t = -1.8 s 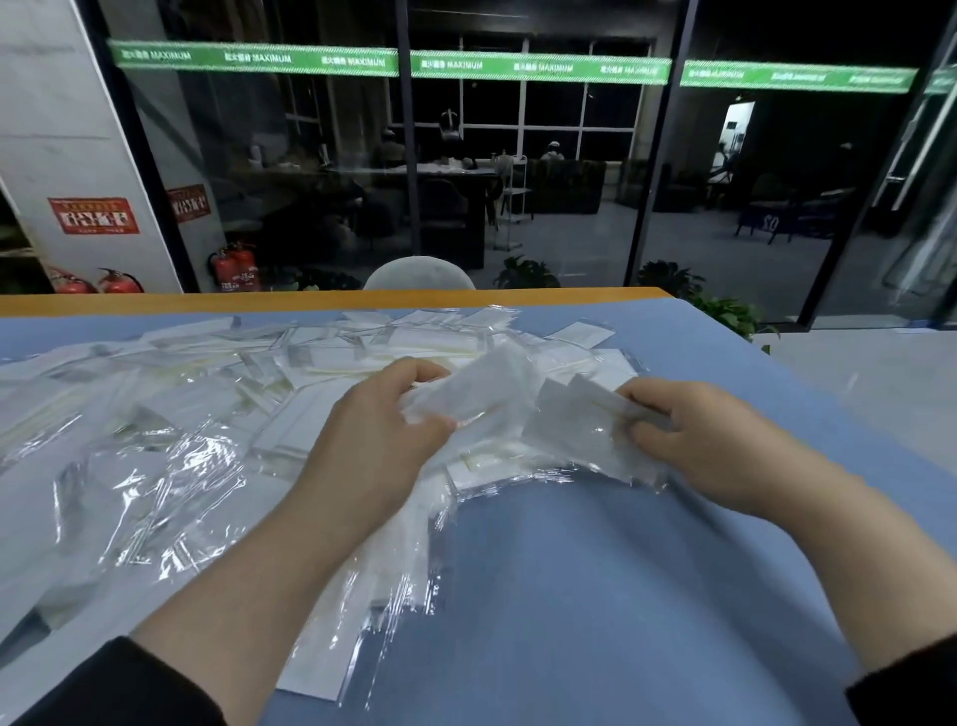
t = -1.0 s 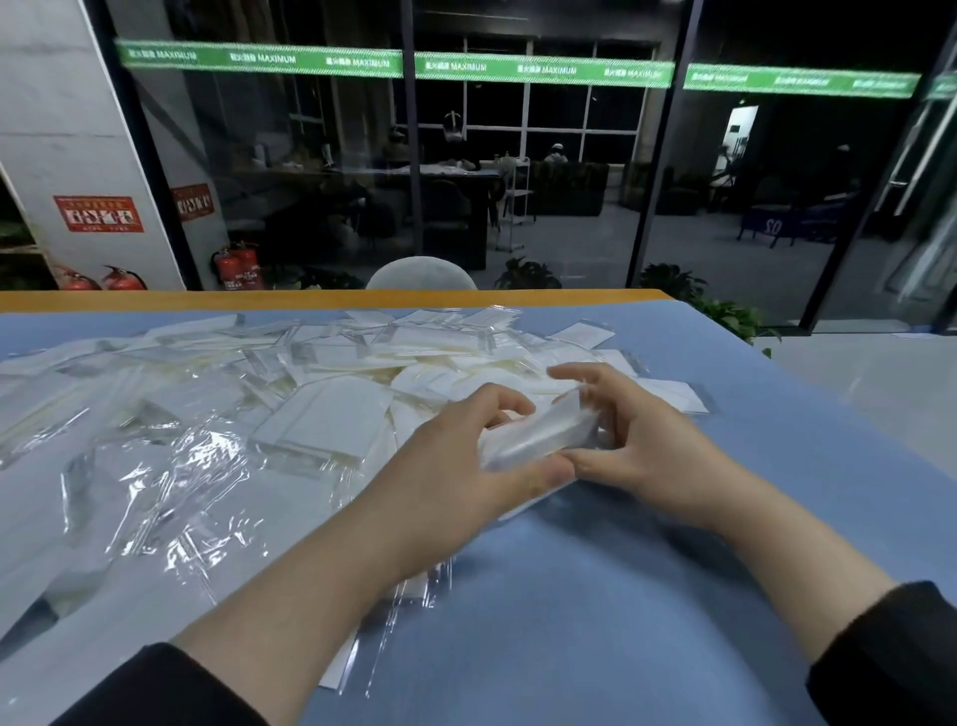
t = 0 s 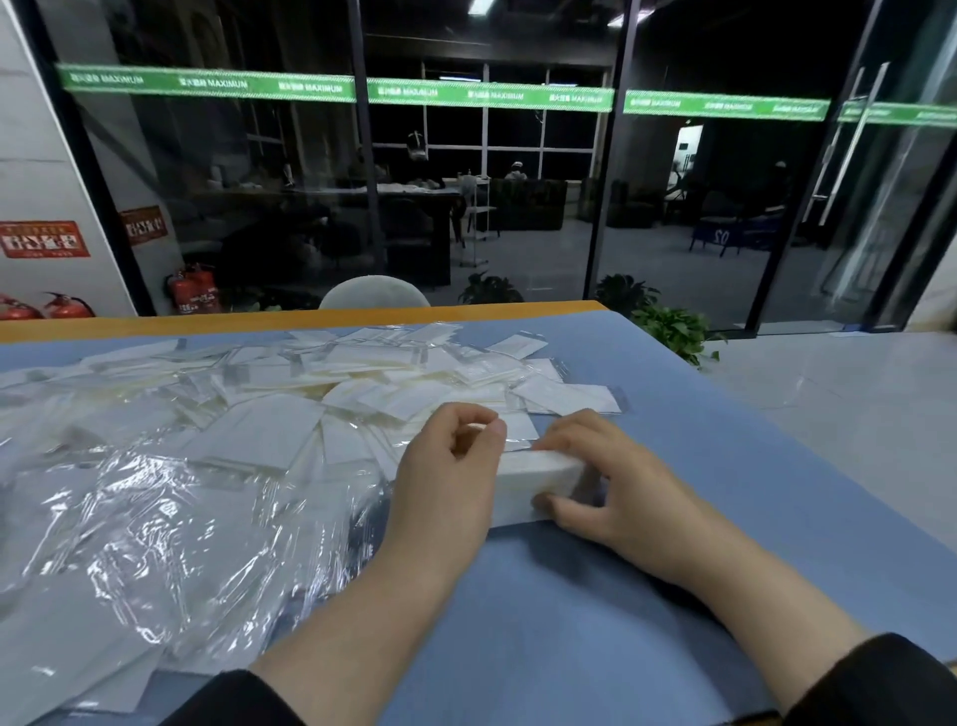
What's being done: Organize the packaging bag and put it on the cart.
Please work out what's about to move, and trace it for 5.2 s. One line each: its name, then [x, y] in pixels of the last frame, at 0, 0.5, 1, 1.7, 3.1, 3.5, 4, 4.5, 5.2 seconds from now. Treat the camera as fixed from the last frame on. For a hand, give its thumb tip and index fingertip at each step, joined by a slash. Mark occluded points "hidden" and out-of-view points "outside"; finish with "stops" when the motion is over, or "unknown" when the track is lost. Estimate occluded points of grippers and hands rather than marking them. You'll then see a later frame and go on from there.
first stack of white packets in clear wrap: [531, 486] [521, 374] [448, 366] [413, 347] [418, 356] [424, 374] [481, 398] [499, 415] [445, 361]
white packet in clear wrap: [571, 397] [560, 397] [553, 397] [583, 413] [577, 375] [510, 420] hidden hidden hidden
left hand: [498, 419]/[503, 423] [506, 384]/[500, 367] [443, 373]/[407, 394] [413, 355]/[368, 394] [414, 363]/[383, 381] [421, 377]/[401, 382] [469, 384]/[459, 405] [485, 395]/[485, 396] [449, 374]/[439, 359]
right hand: [541, 501]/[530, 458] [538, 363]/[534, 343] [546, 411]/[570, 372] [548, 413]/[592, 404] [576, 381]/[598, 373] [517, 434]/[514, 418] [513, 415]/[516, 362] [508, 432]/[502, 401] [491, 349]/[489, 335]

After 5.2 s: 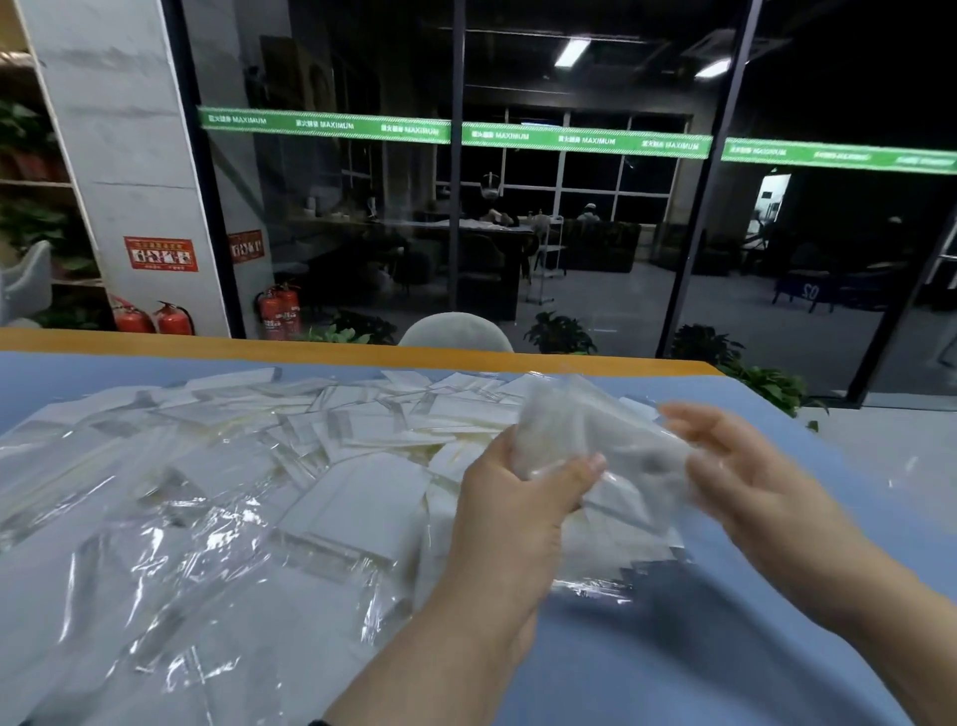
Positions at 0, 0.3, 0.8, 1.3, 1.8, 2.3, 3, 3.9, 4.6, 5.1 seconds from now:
first stack of white packets in clear wrap: [598, 449] [496, 416] [486, 419] [516, 428] [621, 495] [710, 487] outside hidden hidden hidden
white packet in clear wrap: [629, 432] [624, 438] [600, 443] [709, 424] [652, 505] hidden hidden hidden hidden hidden
left hand: [600, 466]/[584, 442] [496, 417]/[477, 417] [486, 419]/[470, 421] [530, 421]/[501, 414] [636, 497]/[619, 463] [661, 435]/[624, 408] [733, 602]/[763, 631] unknown
right hand: [683, 454]/[651, 421] [638, 472]/[601, 408] [607, 449]/[592, 435] [720, 443]/[705, 444] [658, 512]/[648, 482] [730, 509]/[746, 453] outside/[816, 664] unknown

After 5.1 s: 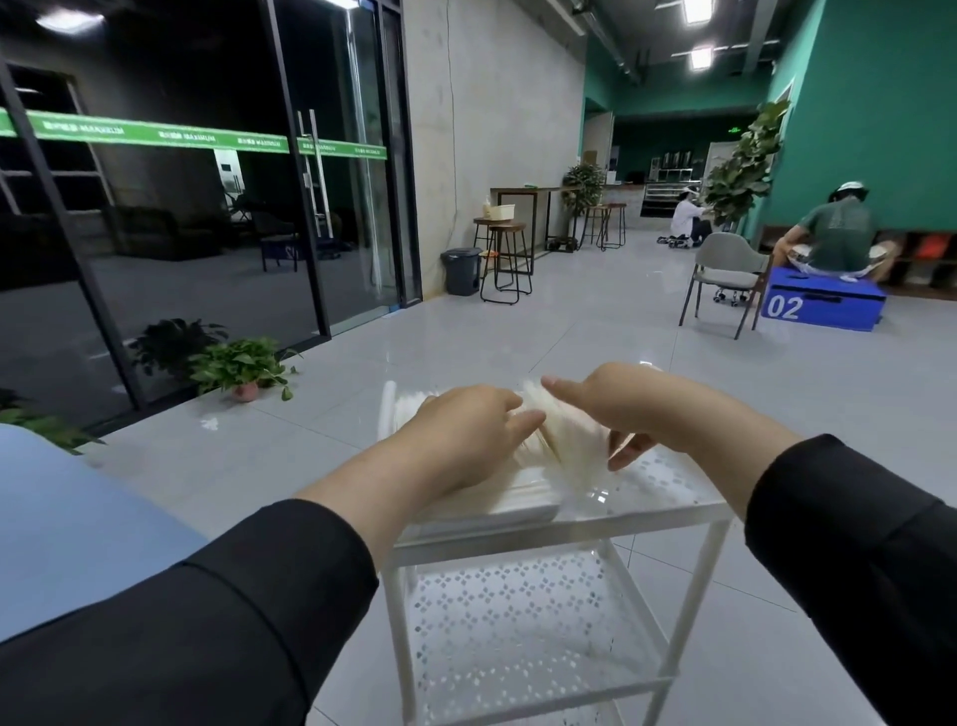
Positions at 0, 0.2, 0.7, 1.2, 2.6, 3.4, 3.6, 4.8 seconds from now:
left hand: [538, 408]/[519, 401] [567, 426]/[525, 422] [580, 446]/[536, 409] [570, 426]/[545, 398] unknown
right hand: [542, 378]/[579, 406] [565, 387]/[575, 414] [574, 389]/[575, 424] [585, 398]/[582, 431] unknown

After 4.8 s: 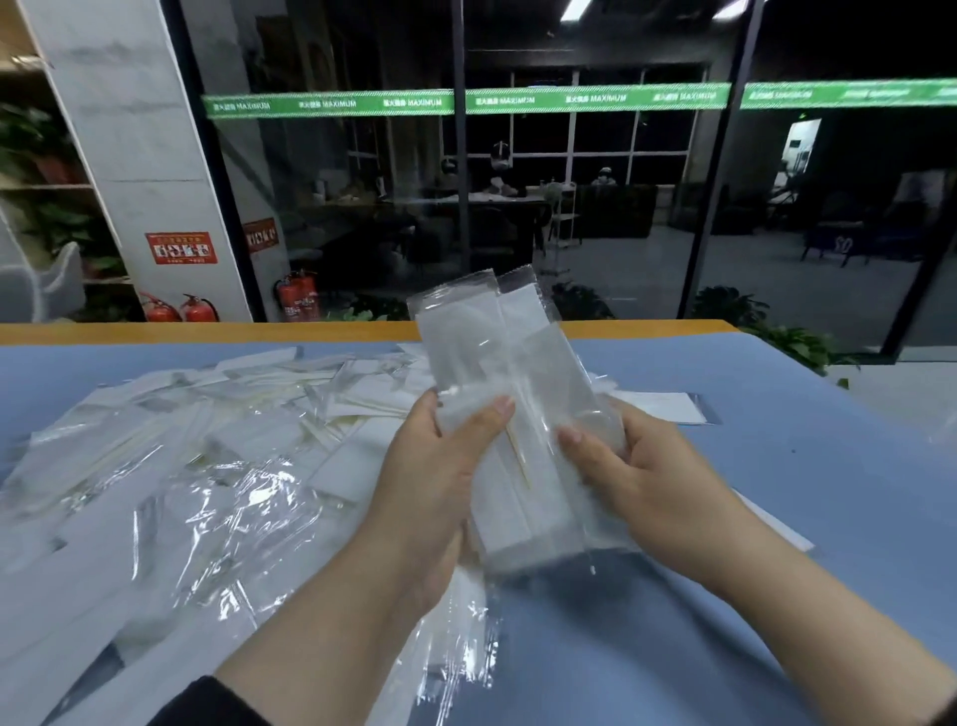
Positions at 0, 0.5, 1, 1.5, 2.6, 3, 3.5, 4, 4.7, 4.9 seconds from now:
second stack of white packets in clear wrap: [516, 419] [487, 423] [514, 383] [590, 447] [634, 551] [640, 556] [653, 539] [661, 529] stops
left hand: [519, 406]/[503, 385] [508, 407]/[497, 388] [541, 405]/[556, 386] [367, 326]/[406, 319] [543, 455]/[565, 457] [558, 449]/[575, 436] [584, 445]/[596, 466] [423, 387]/[442, 380] [511, 401]/[529, 401] [597, 443]/[599, 487]
right hand: [561, 419]/[556, 435] [559, 435]/[580, 471] [544, 449]/[552, 392] [655, 490]/[652, 455] [660, 568]/[683, 513] [665, 580]/[679, 483] [699, 548]/[697, 527] [719, 544]/[719, 531] [709, 545]/[722, 532] [720, 535]/[733, 519]

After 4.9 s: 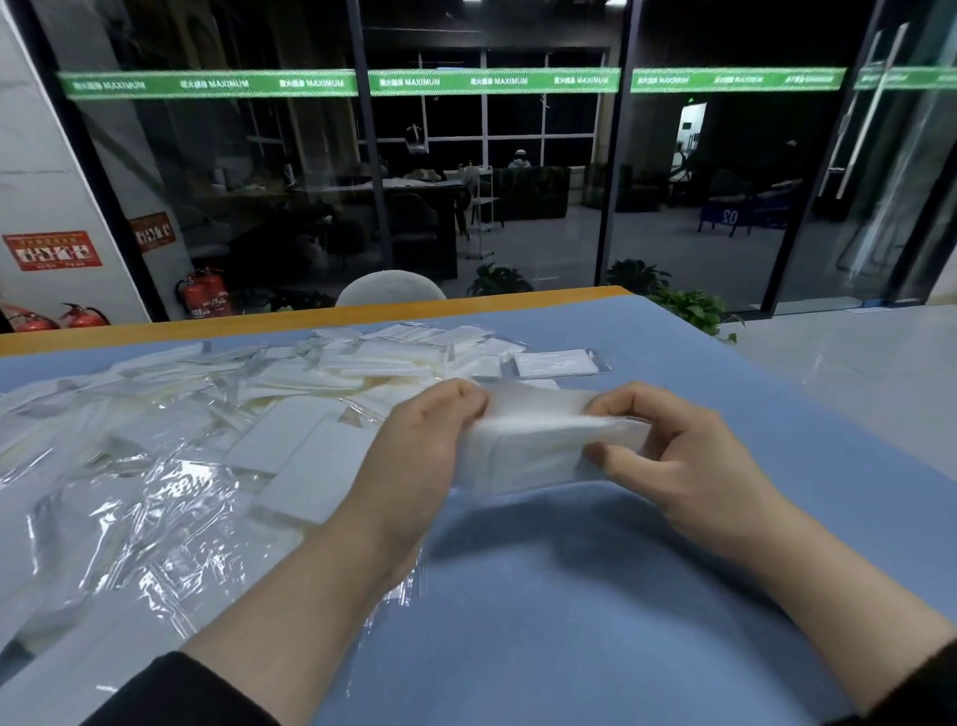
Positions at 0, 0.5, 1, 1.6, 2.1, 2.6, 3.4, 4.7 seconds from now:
second stack of white packets in clear wrap: [541, 446] [551, 455] [463, 367] [423, 340] [383, 325] [381, 319] [479, 397] [519, 438]
white packet in clear wrap: hidden hidden [612, 444] [554, 366] [465, 427] [531, 371] [549, 420] hidden
left hand: [481, 384]/[488, 423] [546, 448]/[529, 419] [444, 391]/[431, 375] [405, 372]/[395, 369] [372, 352]/[362, 354] [370, 349]/[361, 347] [459, 409]/[445, 372] [520, 460]/[502, 391]
right hand: [591, 450]/[595, 433] [582, 467]/[577, 444] [597, 440]/[627, 415] [548, 364]/[582, 387] [439, 435]/[481, 395] [535, 378]/[522, 367] [560, 426]/[561, 419] [536, 458]/[531, 424]

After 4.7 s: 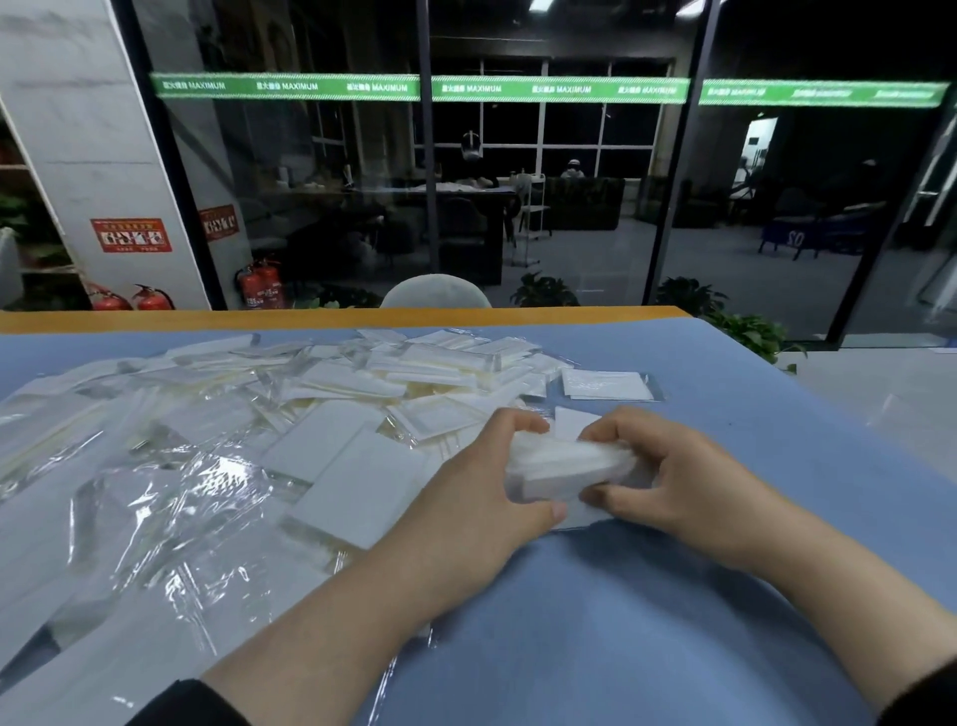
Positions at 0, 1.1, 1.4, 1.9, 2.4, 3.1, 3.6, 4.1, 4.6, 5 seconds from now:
second stack of white packets in clear wrap: [568, 472] [482, 388] [461, 383] [523, 408] [684, 533] [714, 570] outside hidden hidden hidden
white packet in clear wrap: [607, 385] [628, 391] [611, 343] [628, 446] hidden hidden hidden hidden hidden hidden
left hand: [568, 497]/[554, 419] [483, 398]/[461, 400] [461, 387]/[433, 397] [514, 420]/[495, 403] [624, 475]/[627, 444] [646, 488]/[675, 522] outside unknown
right hand: [585, 494]/[583, 457] [596, 401]/[609, 378] [628, 337]/[627, 349] [643, 448]/[644, 449] [702, 557]/[715, 513] [722, 594]/[714, 510] outside unknown

